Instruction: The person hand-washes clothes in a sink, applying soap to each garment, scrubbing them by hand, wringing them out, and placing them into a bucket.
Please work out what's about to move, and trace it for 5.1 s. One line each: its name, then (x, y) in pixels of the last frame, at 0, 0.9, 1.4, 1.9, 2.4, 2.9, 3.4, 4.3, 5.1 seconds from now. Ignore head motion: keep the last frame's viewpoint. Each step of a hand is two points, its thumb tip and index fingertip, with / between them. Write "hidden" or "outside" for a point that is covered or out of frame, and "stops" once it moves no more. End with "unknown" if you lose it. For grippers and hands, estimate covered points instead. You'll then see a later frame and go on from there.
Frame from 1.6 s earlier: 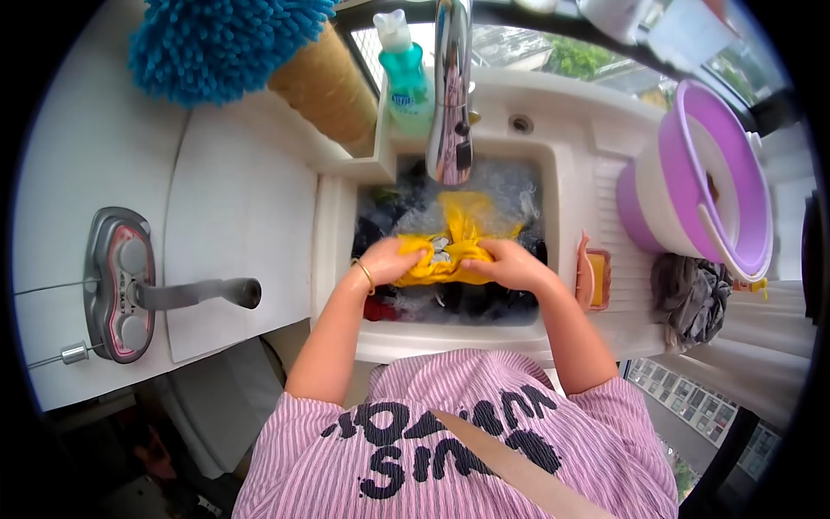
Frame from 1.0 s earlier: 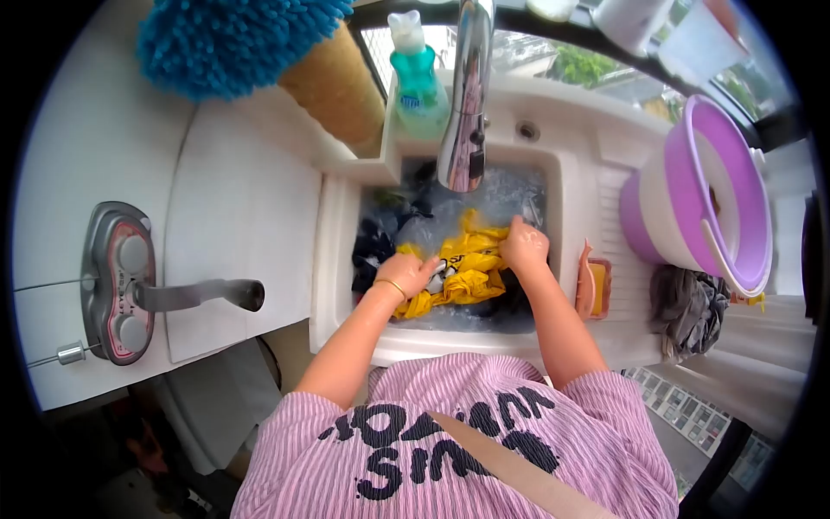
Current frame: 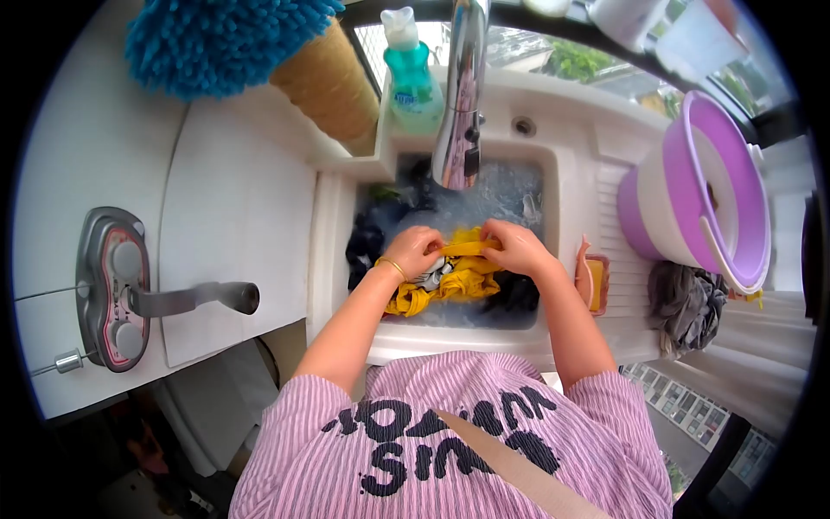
yellow printed T-shirt: (449, 275) (446, 264) (439, 276) (438, 278) (434, 257) (443, 243) (461, 264) (456, 256) (462, 247)
yellow soap bar: (595, 284) (595, 284) (595, 284) (595, 284) (595, 284) (595, 284) (595, 284) (594, 282) (426, 253)
left hand: (437, 252)/(438, 246) (421, 236)/(421, 235) (403, 240)/(398, 230) (384, 257)/(386, 237) (131, 90)/(152, 27) (274, 219)/(275, 172) (412, 339)/(405, 330) (399, 257)/(401, 249) (399, 288)/(409, 284)
right hand: (487, 255)/(487, 241) (486, 259)/(486, 233) (488, 255)/(491, 242) (511, 255)/(510, 241) (730, 73)/(679, 23) (629, 203)/(621, 167) (510, 330)/(507, 318) (590, 287)/(594, 261) (414, 262)/(415, 252)

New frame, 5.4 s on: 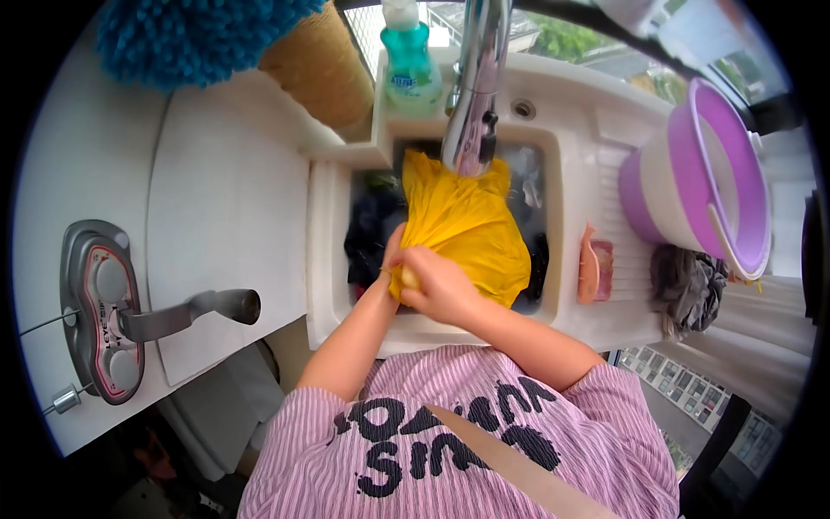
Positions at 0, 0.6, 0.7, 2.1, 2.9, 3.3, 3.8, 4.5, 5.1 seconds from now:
yellow printed T-shirt: (462, 230) (451, 243) (445, 239) (446, 251) (465, 240) (465, 268) (437, 262) (446, 249) (450, 259)
yellow soap bar: (410, 276) (487, 207) hidden hidden (602, 271) stops
left hand: (426, 238)/(429, 227) (482, 262)/(489, 230) (456, 264)/(451, 240) (389, 254)/(395, 245) (429, 217)/(455, 215) (434, 229)/(449, 232) (387, 259)/(372, 275) (436, 205)/(464, 219) (442, 236)/(447, 236)
right hand: (407, 281)/(402, 256) (471, 214)/(480, 200) (438, 247)/(440, 229) (600, 226)/(598, 221) (406, 255)/(421, 258) (430, 232)/(444, 240) (475, 280)/(476, 252) (396, 304)/(402, 272) (444, 225)/(448, 218)

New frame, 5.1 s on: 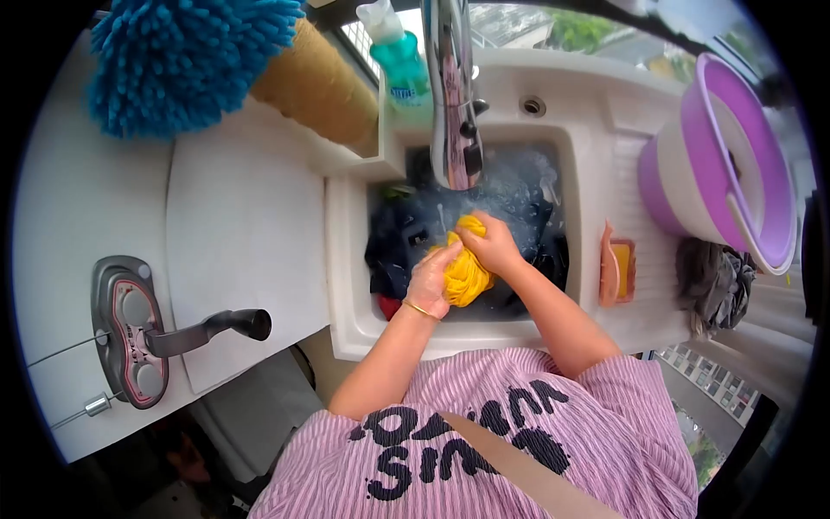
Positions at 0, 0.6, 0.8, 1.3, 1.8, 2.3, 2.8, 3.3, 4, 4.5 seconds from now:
yellow printed T-shirt: (466, 266) (459, 265) (456, 268) (468, 262) (472, 237) (472, 229) (483, 211) (479, 225) (468, 226) (465, 213)
left hand: (455, 244)/(461, 242) (414, 241)/(433, 236) (433, 247)/(460, 243) (445, 254)/(462, 249) (422, 202)/(417, 199) (460, 234)/(444, 197) (475, 230)/(464, 223) (432, 241)/(430, 237) (443, 250)/(436, 214) (451, 249)/(448, 232)
right hand: (458, 231)/(462, 224) (478, 255)/(466, 236) (417, 326)/(411, 301) (432, 297)/(438, 282) (517, 200)/(532, 180) (486, 240)/(483, 208) (498, 254)/(506, 247) (479, 302)/(484, 297) (504, 244)/(491, 209) (501, 247)/(503, 234)

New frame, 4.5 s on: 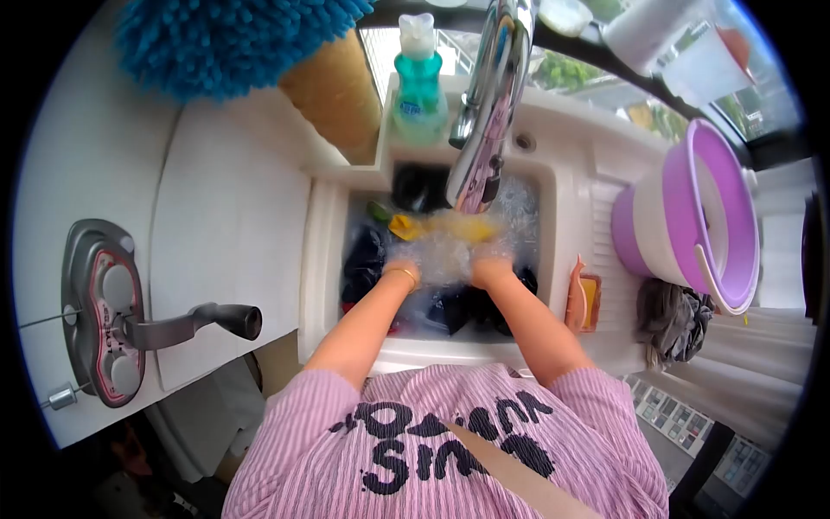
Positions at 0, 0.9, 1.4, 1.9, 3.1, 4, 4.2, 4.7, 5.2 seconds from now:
yellow printed T-shirt: (444, 234) (477, 189) (453, 246) (467, 220) hidden (434, 247) (435, 249) (455, 280) (489, 268)

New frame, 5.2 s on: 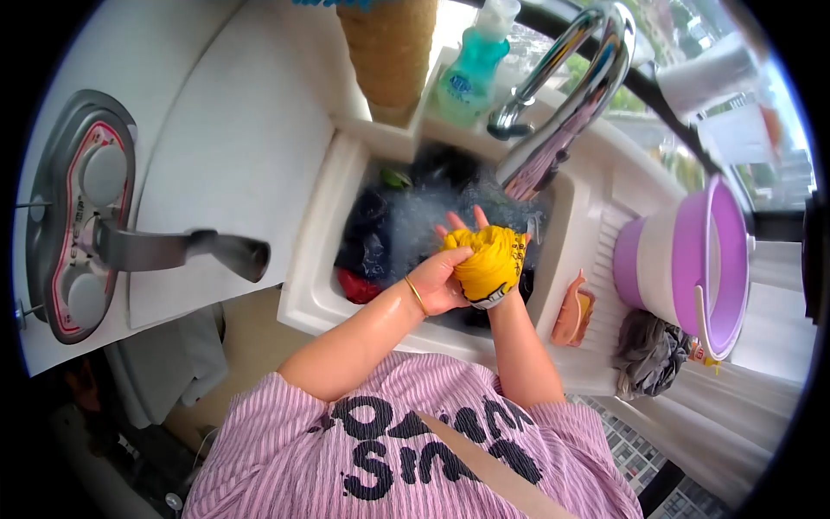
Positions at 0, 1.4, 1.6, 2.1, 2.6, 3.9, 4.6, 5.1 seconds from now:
yellow printed T-shirt: (488, 262) (454, 255) (453, 258) (608, 272) (713, 294) stops
green patterned garment: (394, 178) (394, 178) (394, 178) (394, 178) (394, 178) (511, 228) (526, 241) (549, 242)
left hand: (474, 250)/(492, 243) (485, 305)/(483, 300) (486, 314)/(484, 310) (437, 274)/(444, 267) (396, 259)/(400, 255) (414, 229)/(413, 201) (460, 212)/(462, 200) (452, 179)/(456, 171)
right hand: (526, 230)/(476, 206) (441, 246)/(434, 244) (443, 256)/(437, 259) (641, 259)/(650, 239) (674, 261)/(679, 250) (446, 296)/(455, 294) (627, 241)/(630, 261) (718, 287)/(712, 283)

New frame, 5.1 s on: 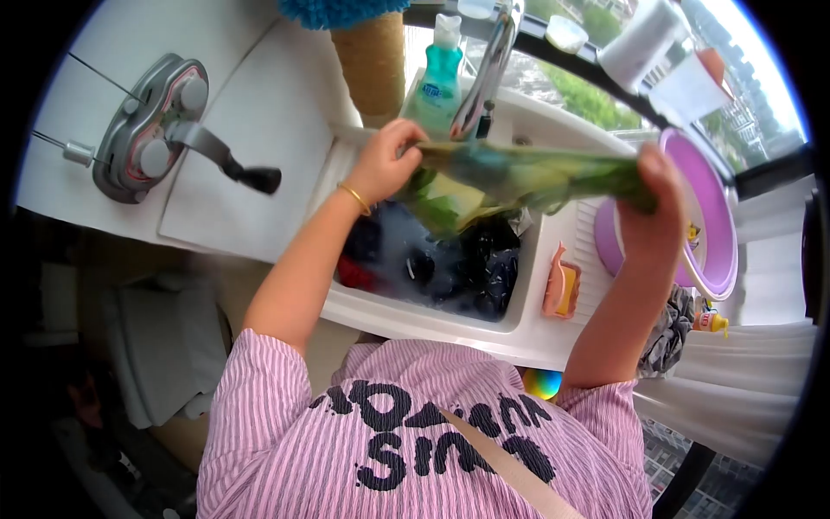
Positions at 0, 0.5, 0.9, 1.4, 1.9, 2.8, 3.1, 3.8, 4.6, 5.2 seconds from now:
green patterned garment: (499, 182) (457, 249) (458, 240) (473, 230) (453, 231) (452, 217) (460, 201) (486, 194) (441, 235) (433, 228)
left hand: (419, 150)/(423, 144) (389, 255)/(396, 248) (394, 261)/(397, 241) (387, 208)/(382, 193) (391, 203)/(419, 226) (416, 174)/(423, 176) (431, 185)/(434, 168) (460, 174)/(466, 172) (401, 197)/(424, 213) (384, 176)/(400, 185)
right hand: (649, 165)/(642, 165) (490, 314)/(498, 311) (497, 280)/(511, 281) (570, 184)/(580, 202) (412, 264)/(414, 235) (491, 217)/(496, 231) (488, 197)/(487, 201) (515, 210)/(533, 169) (494, 221)/(494, 208) (497, 218)/(490, 219)

